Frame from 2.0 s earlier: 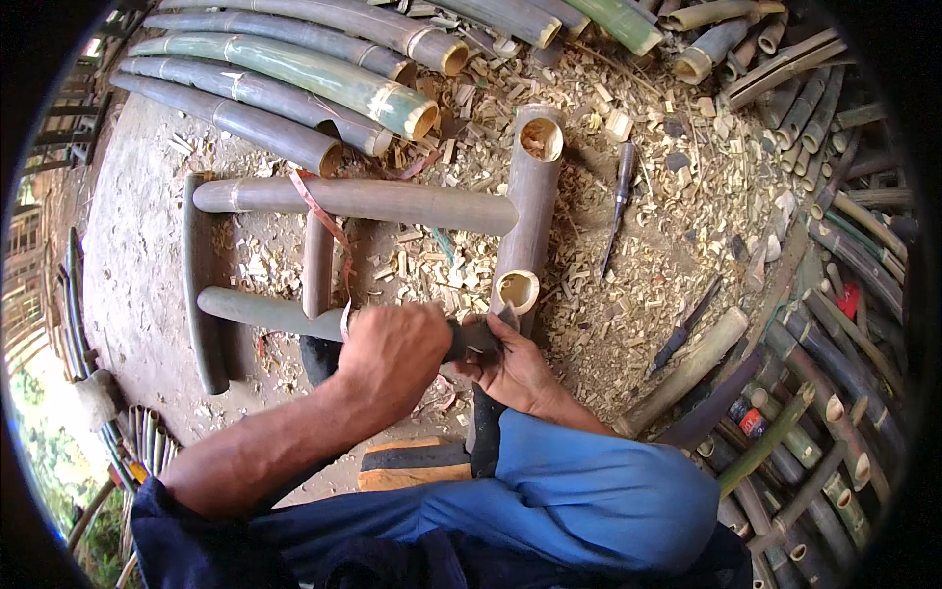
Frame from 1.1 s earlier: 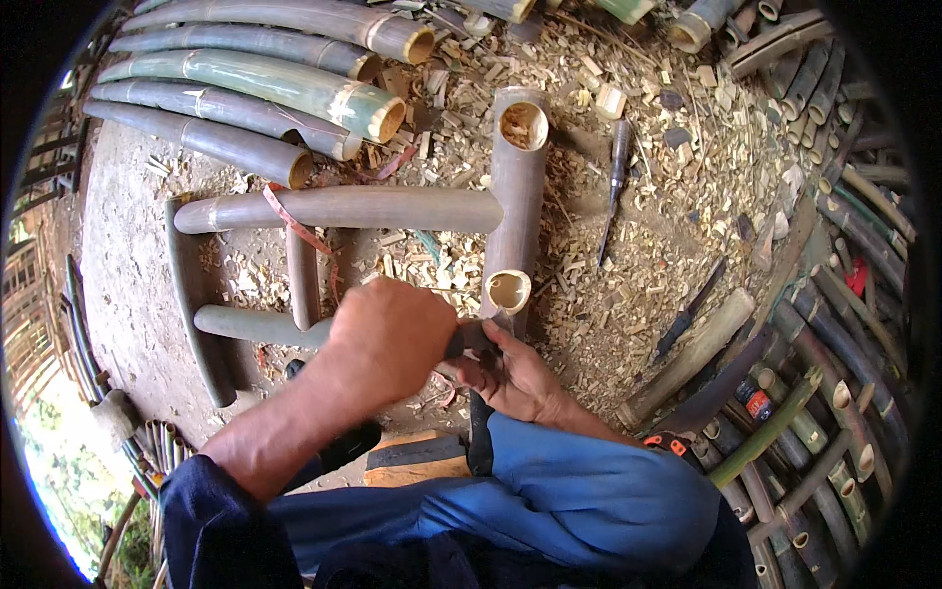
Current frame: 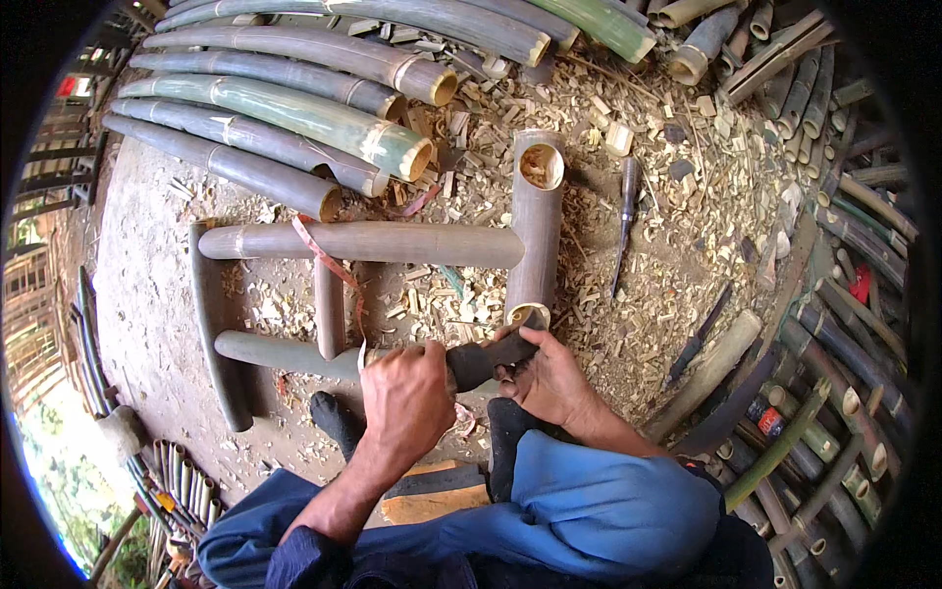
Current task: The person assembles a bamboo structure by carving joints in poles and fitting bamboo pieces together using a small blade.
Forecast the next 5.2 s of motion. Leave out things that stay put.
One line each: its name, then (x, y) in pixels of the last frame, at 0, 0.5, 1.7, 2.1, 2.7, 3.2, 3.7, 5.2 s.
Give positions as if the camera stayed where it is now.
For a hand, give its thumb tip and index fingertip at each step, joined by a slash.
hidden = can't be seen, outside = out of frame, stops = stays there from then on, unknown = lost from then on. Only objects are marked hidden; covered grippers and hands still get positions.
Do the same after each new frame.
carving knife with black-wrapped handle: (469, 365) (484, 352) (485, 346) (486, 413) (507, 407) (481, 372) (534, 403) (500, 343)
left hand: (438, 381)/(428, 372) (445, 370)/(442, 355) (452, 359)/(448, 353) (442, 432)/(440, 412) (502, 438)/(480, 423) (443, 398)/(435, 386) (538, 437)/(516, 425) (487, 367)/(473, 357)
right hand: (520, 331)/(499, 336) (529, 326)/(515, 325) (520, 324)/(505, 324) (520, 381)/(500, 385) (520, 359)/(514, 372) (512, 353)/(488, 358) (535, 359)/(529, 376) (520, 324)/(504, 331)

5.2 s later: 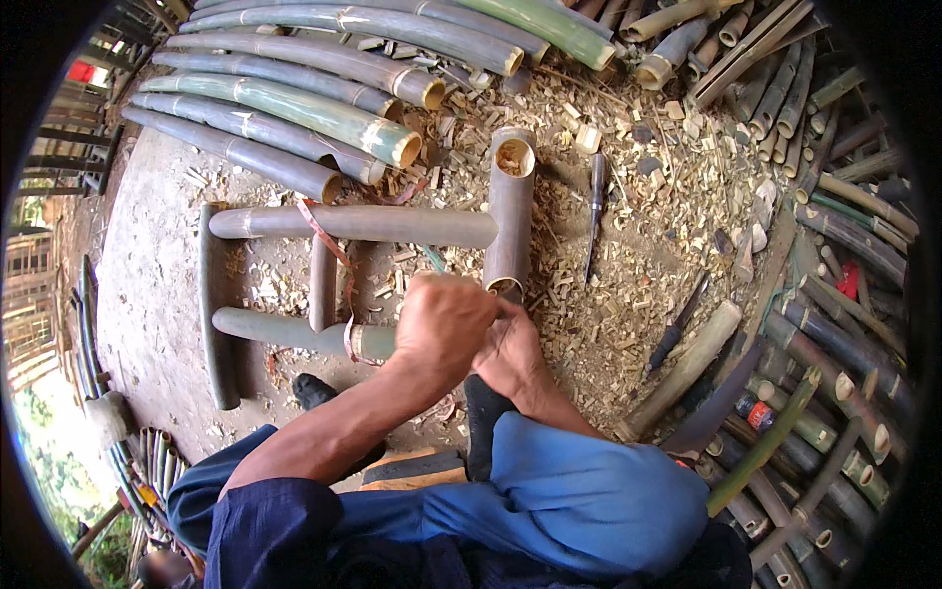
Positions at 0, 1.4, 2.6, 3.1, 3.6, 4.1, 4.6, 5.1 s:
carving knife with black-wrapped handle: (474, 312) (586, 317) (572, 340) (573, 310) (543, 357) (547, 356) (543, 357) (531, 358)
left hand: (461, 330)/(448, 320) (589, 338)/(626, 302) (566, 362)/(609, 295) (594, 327)/(579, 251) (540, 374)/(578, 341) (549, 371)/(583, 328) (539, 376)/(578, 337) (528, 371)/(566, 327)
right hand: (495, 300)/(479, 305) (587, 301)/(595, 297) (553, 338)/(565, 318) (576, 323)/(569, 302) (537, 348)/(539, 329) (542, 344)/(546, 323) (540, 347)/(546, 316) (515, 326)/(518, 316)

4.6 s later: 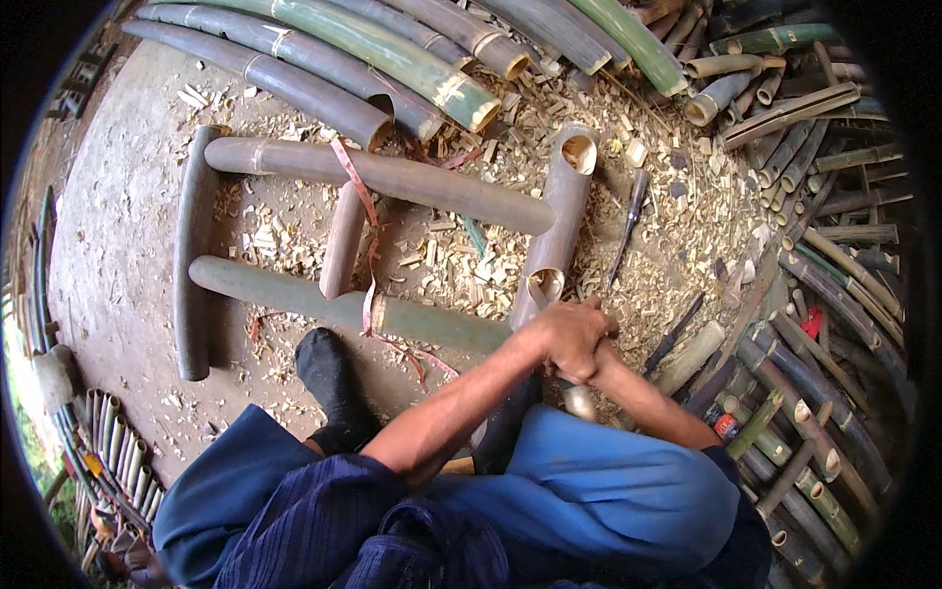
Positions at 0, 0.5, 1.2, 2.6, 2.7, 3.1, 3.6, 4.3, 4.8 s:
carving knife with black-wrapped handle: (562, 350) (556, 350) (507, 317) (529, 287) (513, 285) (486, 300) (517, 345) (603, 265) (612, 303)
left hand: (571, 370)/(605, 336) (562, 364)/(601, 326) (477, 323)/(469, 311) (510, 266)/(508, 267) (490, 278)/(485, 277) (455, 313)/(443, 306) (506, 391)/(483, 367) (589, 289)/(624, 223) (606, 323)/(655, 268)
right hand: (554, 339)/(560, 309) (538, 316)/(537, 306) (528, 311)/(505, 313) (542, 272)/(530, 267) (532, 275)/(520, 273) (524, 283)/(508, 283) (531, 325)/(513, 316) (581, 260)/(585, 250) (605, 293)/(613, 286)

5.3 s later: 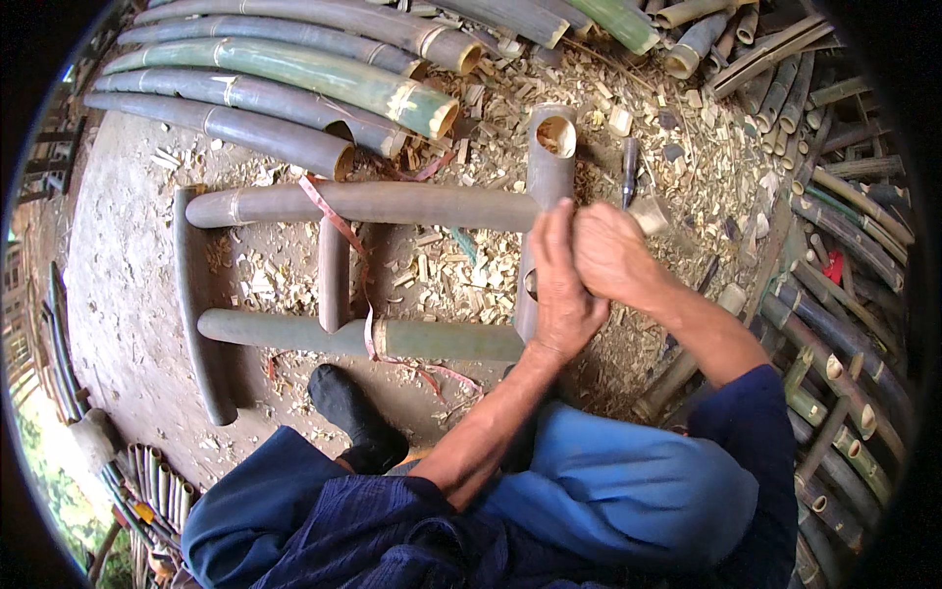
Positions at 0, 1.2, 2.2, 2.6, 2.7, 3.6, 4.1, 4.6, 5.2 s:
carving knife with black-wrapped handle: (592, 247) (613, 308) (556, 370) (494, 318) (486, 292) (494, 323) (538, 378) (487, 299) (593, 338)
left hand: (605, 277)/(572, 201) (622, 314)/(638, 236) (548, 414)/(548, 334) (452, 322)/(450, 311) (441, 305)/(439, 287) (457, 343)/(449, 326) (548, 407)/(520, 389) (464, 304)/(461, 304) (602, 369)/(644, 346)
right hand: (581, 261)/(583, 251) (607, 305)/(598, 275) (561, 335)/(538, 332) (524, 306)/(498, 315) (521, 294)/(494, 303) (530, 307)/(500, 316) (542, 333)/(536, 352) (532, 283)/(508, 286) (569, 338)/(566, 326)

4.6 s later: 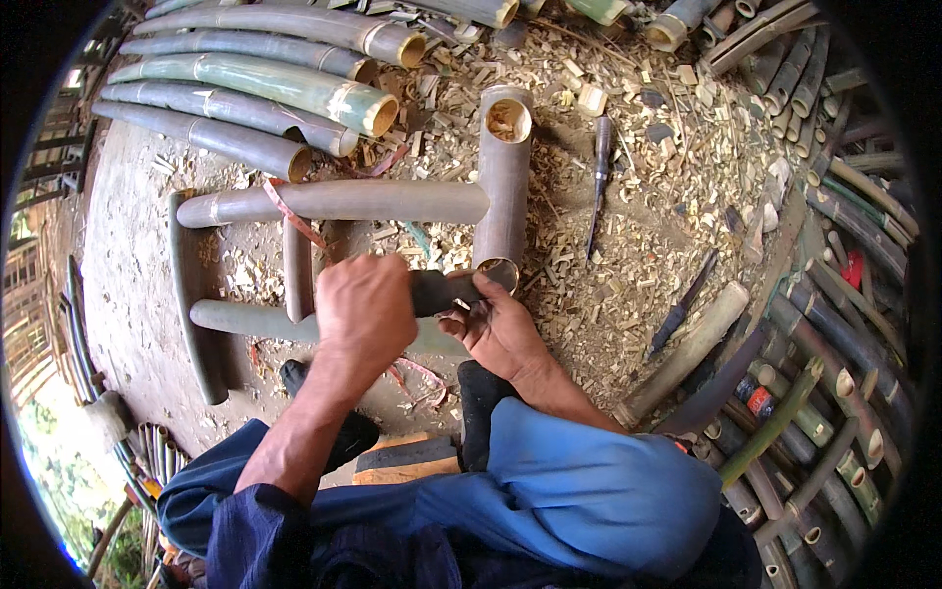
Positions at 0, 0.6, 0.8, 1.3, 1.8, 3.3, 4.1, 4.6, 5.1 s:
carving knife with black-wrapped handle: (431, 292) (559, 335) (573, 322) (577, 311) (577, 257) (551, 243) (550, 342) (578, 321) (570, 314)
left hand: (403, 297)/(400, 297) (564, 370)/(613, 347) (575, 339)/(633, 308) (579, 340)/(631, 289) (582, 292)/(579, 204) (545, 259)/(533, 167) (554, 366)/(599, 297) (592, 339)/(597, 242) (587, 343)/(587, 249)
right hand: (485, 275)/(459, 277) (535, 333)/(536, 320) (563, 318)/(574, 296) (579, 298)/(588, 289) (561, 258)/(564, 248) (553, 242)/(549, 229) (527, 335)/(524, 320) (558, 319)/(550, 293) (563, 318)/(548, 286)

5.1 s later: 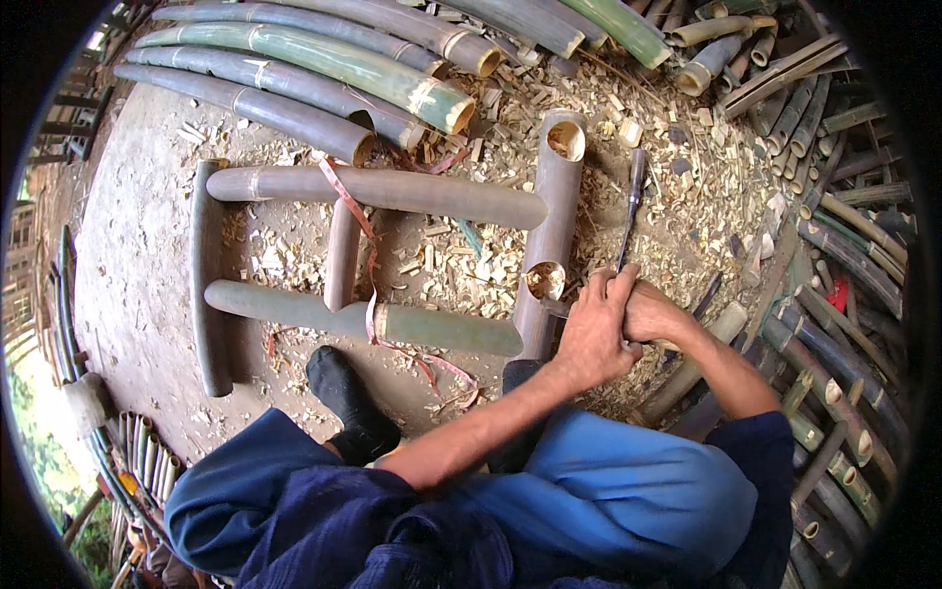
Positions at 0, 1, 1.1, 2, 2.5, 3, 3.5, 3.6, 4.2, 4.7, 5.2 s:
carving knife with black-wrapped handle: (606, 321) (557, 351) (579, 339) (609, 264) (551, 358) (508, 318) (519, 361) (540, 360) (480, 303) (521, 286) (520, 295)
left hand: (625, 345)/(631, 262) (560, 379)/(610, 341) (583, 365)/(634, 318) (609, 286)/(614, 217) (545, 400)/(520, 338) (470, 335)/(467, 317) (521, 393)/(494, 383) (547, 393)/(516, 381) (463, 332)/(442, 315) (496, 293)/(494, 284) (506, 323)/(497, 307)
right hand: (595, 326)/(581, 298) (547, 338)/(552, 314) (572, 324)/(577, 305) (579, 251)/(582, 243) (573, 326)/(552, 330) (525, 304)/(503, 308) (537, 315)/(524, 331) (545, 315)/(534, 332) (508, 278)/(494, 287) (534, 276)/(515, 275) (537, 288)/(517, 285)

